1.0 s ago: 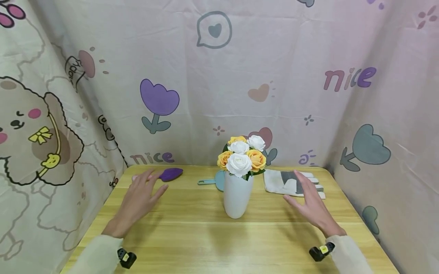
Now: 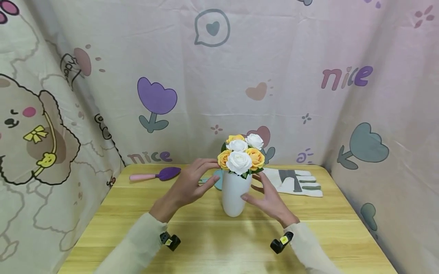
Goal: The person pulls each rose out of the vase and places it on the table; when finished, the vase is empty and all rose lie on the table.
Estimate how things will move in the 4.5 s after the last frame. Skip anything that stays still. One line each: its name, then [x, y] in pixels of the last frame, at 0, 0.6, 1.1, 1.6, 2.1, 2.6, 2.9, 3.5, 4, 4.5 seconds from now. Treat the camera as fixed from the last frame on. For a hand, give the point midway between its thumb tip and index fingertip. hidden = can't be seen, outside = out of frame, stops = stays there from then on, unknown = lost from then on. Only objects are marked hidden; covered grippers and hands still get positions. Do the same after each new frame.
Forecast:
yellow rose: [223, 159] [222, 158] [222, 150] [207, 129] [209, 123] [196, 102] [172, 86] [143, 115] [127, 160] [121, 186]
left hand: [215, 174] [224, 175] [222, 164] [216, 146] [216, 142] [207, 124] [189, 109] [146, 137] [122, 180] [111, 204]

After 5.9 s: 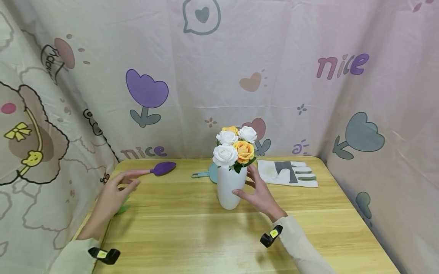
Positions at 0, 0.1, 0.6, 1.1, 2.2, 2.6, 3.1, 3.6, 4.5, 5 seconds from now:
white rose: [225, 155] [225, 155] [225, 155] [228, 157] [201, 111] [174, 96] [136, 93] [135, 133] [146, 184] [144, 184]
left hand: [133, 179] [143, 176] [188, 171] [221, 173] [208, 133] [189, 118] [153, 119] [139, 153] [138, 200] [135, 200]

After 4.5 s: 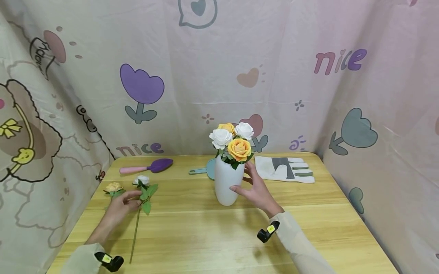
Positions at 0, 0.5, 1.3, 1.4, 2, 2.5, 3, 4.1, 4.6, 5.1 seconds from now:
white rose: [221, 138] [221, 138] [221, 138] [221, 138] [224, 139] [224, 137] [212, 118] [144, 92] [166, 153] [171, 177]
left hand: [134, 197] [132, 198] [177, 172] [186, 169] [216, 160] [216, 159] [213, 142] [154, 123] [162, 175] [164, 198]

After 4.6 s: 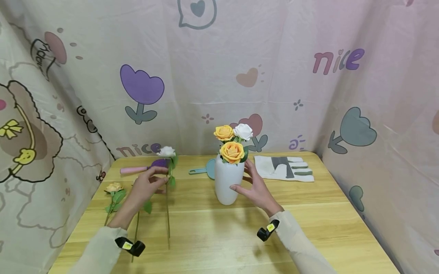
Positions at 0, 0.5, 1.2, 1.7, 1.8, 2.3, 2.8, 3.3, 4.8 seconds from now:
white rose: [167, 153] [172, 177] stops
yellow rose: [232, 152] [232, 152] [232, 152] [232, 152] [232, 152] [232, 152] [236, 149] [225, 131] [163, 128]
left hand: [163, 175] [165, 198] [160, 194] [182, 178] [190, 175] [222, 172] [231, 170] [222, 149] [166, 150]

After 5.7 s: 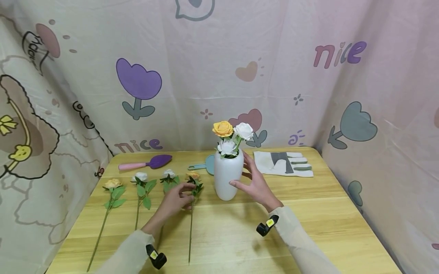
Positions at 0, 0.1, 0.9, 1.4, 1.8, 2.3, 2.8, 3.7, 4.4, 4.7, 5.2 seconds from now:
white rose: [244, 131] [244, 131] [244, 131] [244, 131] [244, 131] [243, 131] [248, 118] [333, 85] [279, 148] [268, 166] [257, 179]
left hand: [189, 194] [190, 194] [190, 185] [209, 166] [217, 164] stops
right hand: [232, 167] [232, 166] [232, 166] [232, 167] [234, 164] [237, 152] [239, 138] [307, 105] [274, 167] [265, 184] [253, 195]

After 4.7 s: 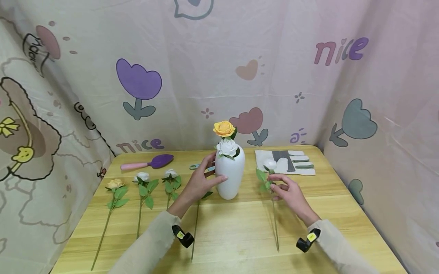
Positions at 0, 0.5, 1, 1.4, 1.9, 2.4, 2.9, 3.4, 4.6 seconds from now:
white rose: [270, 165] [258, 178] [255, 180] stops
yellow rose: [224, 129] [224, 129] [224, 129] [224, 129] [224, 129] [221, 130] [225, 126] [226, 133] [233, 116]
right hand: [266, 183] [255, 194] [252, 196] [256, 172] [239, 147] [229, 147] [229, 136] [229, 135] [228, 130]

